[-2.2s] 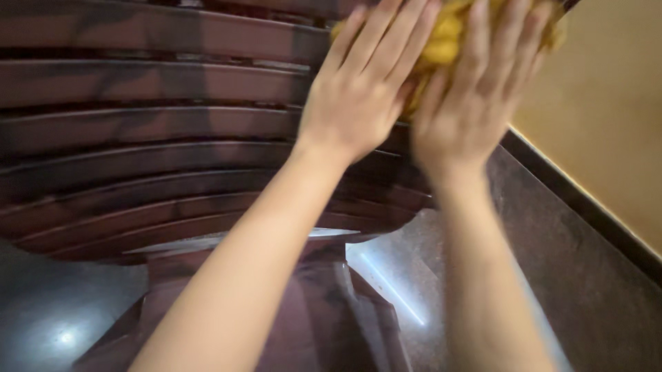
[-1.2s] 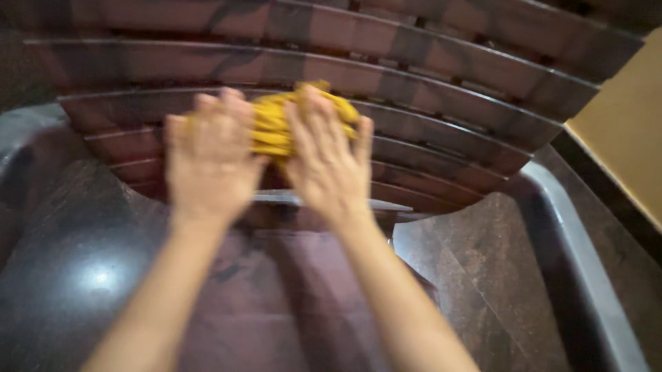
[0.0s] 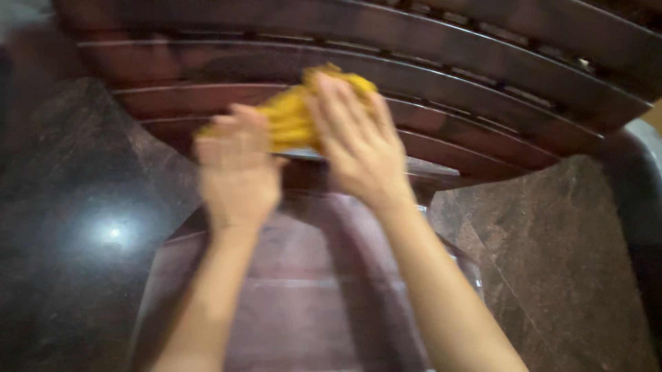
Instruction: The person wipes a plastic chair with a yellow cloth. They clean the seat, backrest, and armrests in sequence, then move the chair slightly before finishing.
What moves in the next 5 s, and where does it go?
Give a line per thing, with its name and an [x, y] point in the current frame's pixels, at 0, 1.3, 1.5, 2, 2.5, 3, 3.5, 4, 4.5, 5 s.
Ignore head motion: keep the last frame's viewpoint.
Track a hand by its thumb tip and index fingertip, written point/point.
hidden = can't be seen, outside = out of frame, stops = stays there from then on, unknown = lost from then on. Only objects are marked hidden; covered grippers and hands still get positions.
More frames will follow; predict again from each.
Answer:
yellow cloth: [292, 118] [340, 204] [307, 212] [333, 161] [297, 122] [336, 102] [321, 105] [359, 138] [324, 120] [408, 156]
left hand: [280, 153]/[252, 107] [346, 236]/[323, 206] [309, 224]/[277, 211] [336, 192]/[315, 160] [321, 149]/[287, 97] [333, 123]/[320, 120] [307, 130]/[288, 83] [349, 170]/[347, 132] [308, 138]/[267, 83] [377, 123]/[383, 121]
right hand: [327, 130]/[312, 88] [376, 213]/[389, 199] [330, 230]/[348, 212] [366, 171]/[391, 170] [344, 147]/[346, 110] [368, 132]/[380, 92] [370, 128]/[378, 105] [356, 149]/[382, 134] [339, 175]/[358, 125] [400, 156]/[408, 139]

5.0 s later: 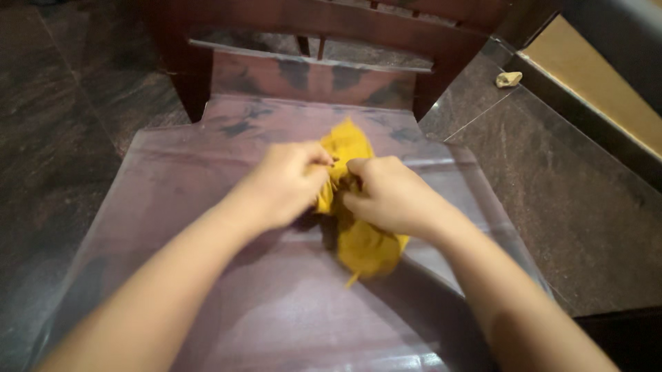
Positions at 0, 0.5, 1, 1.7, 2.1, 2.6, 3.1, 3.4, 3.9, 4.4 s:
yellow cloth: [350, 191] [329, 187] [263, 191] [336, 137] [267, 141] [280, 135] [251, 158] [284, 129] [294, 161] [318, 144]
left hand: [315, 168]/[323, 165] [326, 197]/[323, 149] [263, 210]/[253, 152] [331, 165]/[317, 123] [274, 183]/[244, 125] [290, 163]/[260, 111] [257, 193]/[226, 147] [291, 158]/[266, 111] [290, 210]/[273, 165] [311, 180]/[303, 139]
right hand: [342, 192]/[351, 177] [326, 178]/[337, 148] [263, 203]/[269, 160] [336, 147]/[356, 130] [267, 164]/[286, 126] [289, 158]/[300, 120] [264, 189]/[272, 144] [293, 154]/[308, 114] [298, 192]/[312, 150] [318, 170]/[344, 136]

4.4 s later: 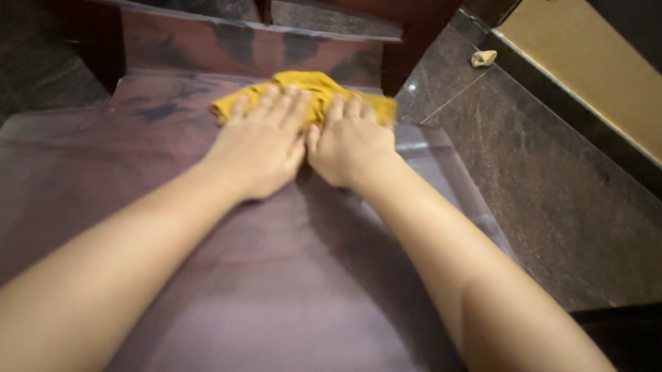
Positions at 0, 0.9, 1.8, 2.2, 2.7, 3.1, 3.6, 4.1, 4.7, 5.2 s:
yellow cloth: [312, 101] [288, 90] [248, 82] [316, 112] [251, 124] [265, 160] [250, 141] [301, 98] [278, 102] [368, 133]
left hand: [303, 141]/[296, 95] [284, 140]/[274, 86] [261, 131]/[225, 64] [332, 175]/[307, 118] [272, 185]/[239, 115] [259, 171]/[253, 171] [192, 94]/[183, 72] [212, 125]/[185, 86] [216, 135]/[186, 95] [269, 165]/[246, 113]
right hand: [311, 130]/[341, 96] [293, 120]/[322, 83] [264, 115]/[281, 66] [329, 144]/[359, 106] [266, 159]/[286, 113] [312, 150]/[306, 128] [195, 178]/[206, 121] [269, 114]/[268, 89] [261, 107]/[249, 84] [353, 136]/[385, 110]

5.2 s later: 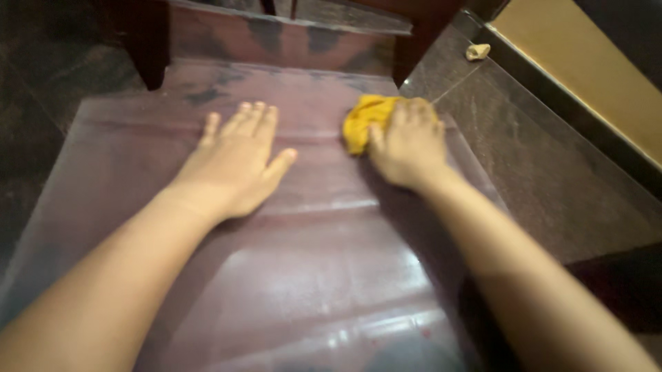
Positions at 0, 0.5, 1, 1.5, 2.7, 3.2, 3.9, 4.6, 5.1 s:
yellow cloth: [385, 124] [363, 126] [409, 152] [295, 178] [211, 157] [147, 111] [341, 194] [358, 190] [349, 136]
left hand: [291, 155]/[269, 106] [342, 152]/[339, 109] [385, 180]/[381, 133] [272, 224]/[260, 162] [208, 191]/[180, 145] [157, 154]/[111, 105] [323, 240]/[313, 182] [320, 239]/[323, 185] [300, 211]/[274, 156]
right hand: [371, 127]/[401, 102] [345, 141]/[351, 102] [387, 167]/[408, 130] [275, 211]/[272, 157] [206, 189]/[210, 143] [150, 147]/[137, 104] [326, 231]/[331, 182] [332, 221]/[342, 187] [347, 142]/[355, 103]

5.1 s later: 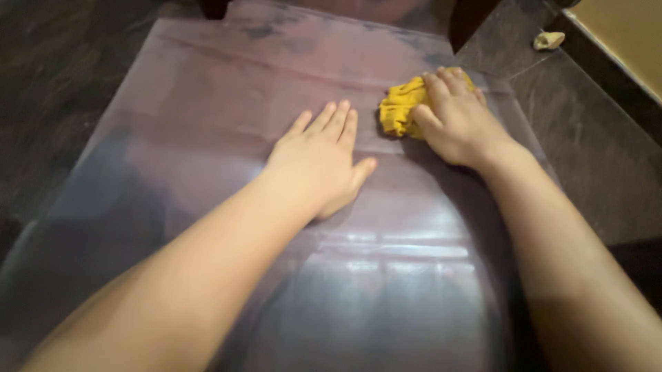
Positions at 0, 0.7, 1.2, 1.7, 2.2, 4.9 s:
yellow cloth: [419, 105] [412, 103] [386, 116] [414, 100] [427, 74] [257, 69]
left hand: [370, 165]/[350, 111] [377, 151]/[348, 101] [345, 148]/[317, 97] [282, 96]/[261, 69] [275, 81]/[251, 81] [213, 76]/[232, 68]
right hand: [419, 109]/[429, 74] [395, 101]/[414, 71] [386, 121]/[385, 87] [409, 101]/[417, 93] [440, 83]/[451, 71] [255, 79]/[266, 59]

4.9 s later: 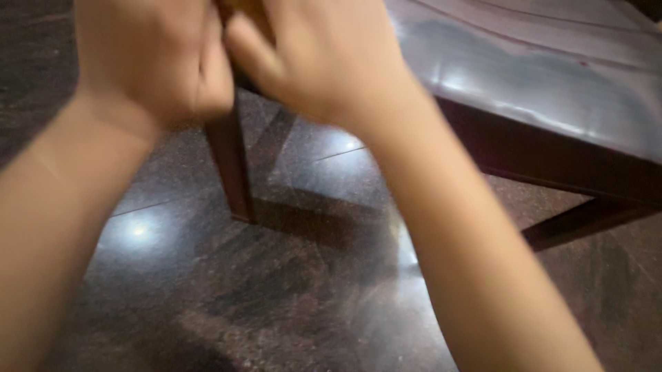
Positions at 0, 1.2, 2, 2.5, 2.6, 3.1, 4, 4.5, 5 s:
yellow cloth: [246, 16] [464, 64] [641, 86] [577, 78] [588, 86] [500, 95] [454, 163] [451, 169] [442, 195]
left hand: [190, 25]/[213, 15] [409, 57]/[409, 25] [395, 76]/[408, 41] [296, 39]/[297, 7] [278, 37]/[277, 5] [402, 102]/[358, 36] [402, 220]/[359, 175] [407, 247]/[362, 215] [434, 257]/[393, 221]
right hand: [246, 30]/[256, 2] [490, 96]/[529, 44] [638, 104]/[659, 83] [580, 97]/[617, 77] [593, 110]/[634, 90] [503, 86]/[497, 55] [440, 165]/[451, 144] [439, 178]/[449, 152] [449, 223]/[432, 186]

